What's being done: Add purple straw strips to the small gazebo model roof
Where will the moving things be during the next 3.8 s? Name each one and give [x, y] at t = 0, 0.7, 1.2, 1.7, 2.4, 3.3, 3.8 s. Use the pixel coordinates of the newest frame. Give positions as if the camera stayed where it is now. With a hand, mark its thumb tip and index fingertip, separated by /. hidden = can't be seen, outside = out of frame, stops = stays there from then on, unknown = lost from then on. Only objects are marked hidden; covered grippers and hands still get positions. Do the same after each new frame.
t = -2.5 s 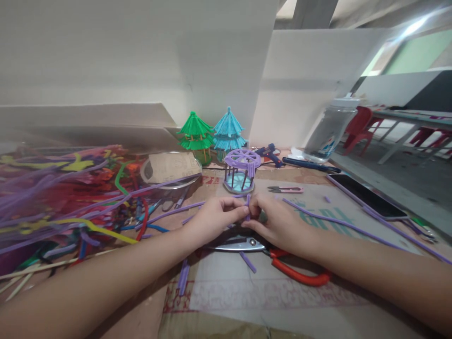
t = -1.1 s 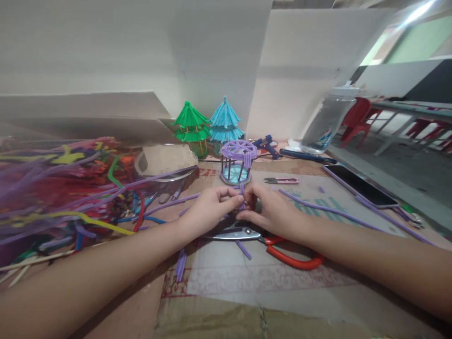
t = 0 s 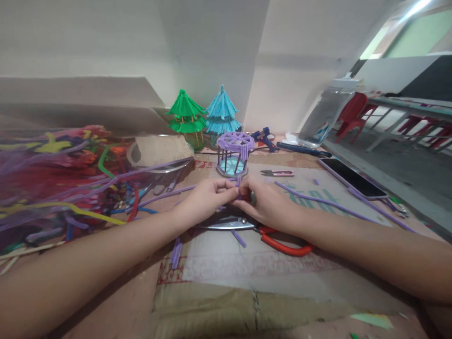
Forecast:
scissors with red and yellow handles: [256, 227] [256, 227] [256, 227] [270, 208] [288, 184] [284, 189] [286, 192]
right hand: [235, 202]/[242, 196] [235, 203]/[243, 193] [248, 214]/[248, 203] unknown

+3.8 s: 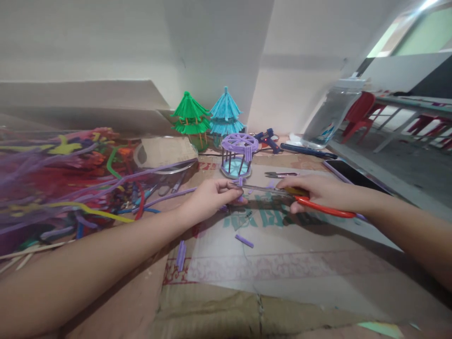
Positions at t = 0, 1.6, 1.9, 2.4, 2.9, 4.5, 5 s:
scissors with red and yellow handles: [291, 195] [295, 197] [295, 197] [291, 196] [298, 201] hidden [280, 211]
left hand: [242, 193]/[242, 197] [243, 192]/[241, 199] [243, 193]/[242, 200] [243, 189]/[241, 196] [240, 200]/[242, 202] [212, 151]/[209, 145] [245, 152]/[240, 157]
right hand: [290, 211]/[276, 193] [296, 214]/[284, 203] [294, 214]/[286, 206] [287, 213]/[284, 207] [302, 216]/[293, 207] unknown

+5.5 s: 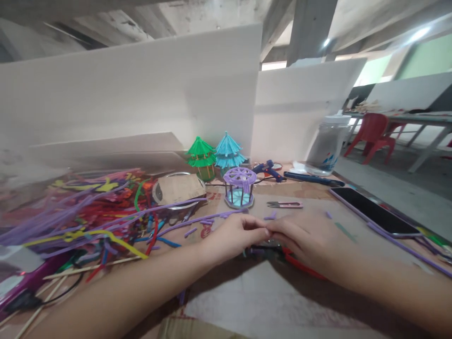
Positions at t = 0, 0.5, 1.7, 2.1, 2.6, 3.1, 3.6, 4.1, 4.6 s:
blue hot glue gun: [268, 169] [268, 169] [268, 169] [265, 168] [275, 165] [303, 168] [293, 189] [291, 193] [287, 195]
left hand: [274, 235]/[275, 235] [238, 217]/[243, 218] [236, 202]/[232, 202] [231, 204]/[227, 209] stops
right hand: [279, 235]/[266, 232] [311, 200]/[316, 206] [278, 186]/[274, 175] [267, 179]/[266, 172] [271, 176]/[273, 178] [286, 182]/[284, 178] [276, 199]/[283, 204] [274, 203]/[282, 206] [272, 208]/[265, 193]

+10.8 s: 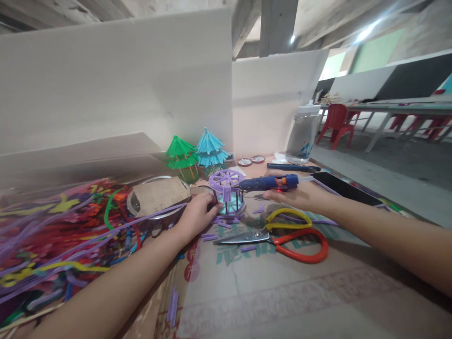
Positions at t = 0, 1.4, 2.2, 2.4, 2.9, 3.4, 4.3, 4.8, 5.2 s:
blue hot glue gun: [271, 184] [251, 164] stops
short purple straw strip: hidden hidden hidden hidden hidden [255, 203] [244, 198] [242, 205] [231, 218]
left hand: [222, 204]/[216, 210] [222, 205]/[219, 209] [223, 204]/[220, 208] [223, 204]/[220, 208] [222, 204]/[217, 210] [221, 205]/[220, 207] [223, 205]/[219, 210] [208, 197]/[210, 198] [236, 220]/[237, 225]
right hand: [261, 196]/[265, 191] [251, 174]/[254, 170] [259, 175]/[259, 170] [274, 181]/[274, 180] [259, 209]/[258, 212] [261, 201]/[253, 201] [241, 195]/[246, 205] [242, 203]/[245, 211] [235, 222]/[238, 226]

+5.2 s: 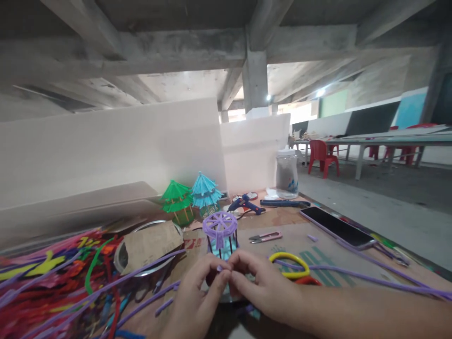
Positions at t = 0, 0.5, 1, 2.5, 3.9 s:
short purple straw strip: [222, 269] [223, 267] [224, 267] [234, 242] [231, 242]
left hand: [227, 271]/[229, 277] [223, 267]/[225, 270] [203, 253]/[203, 258] [215, 252]/[214, 259] [219, 258]/[218, 260]
right hand: [226, 274]/[229, 279] [229, 280]/[230, 279] [226, 270]/[229, 274] [233, 242]/[237, 251] [229, 244]/[234, 253]

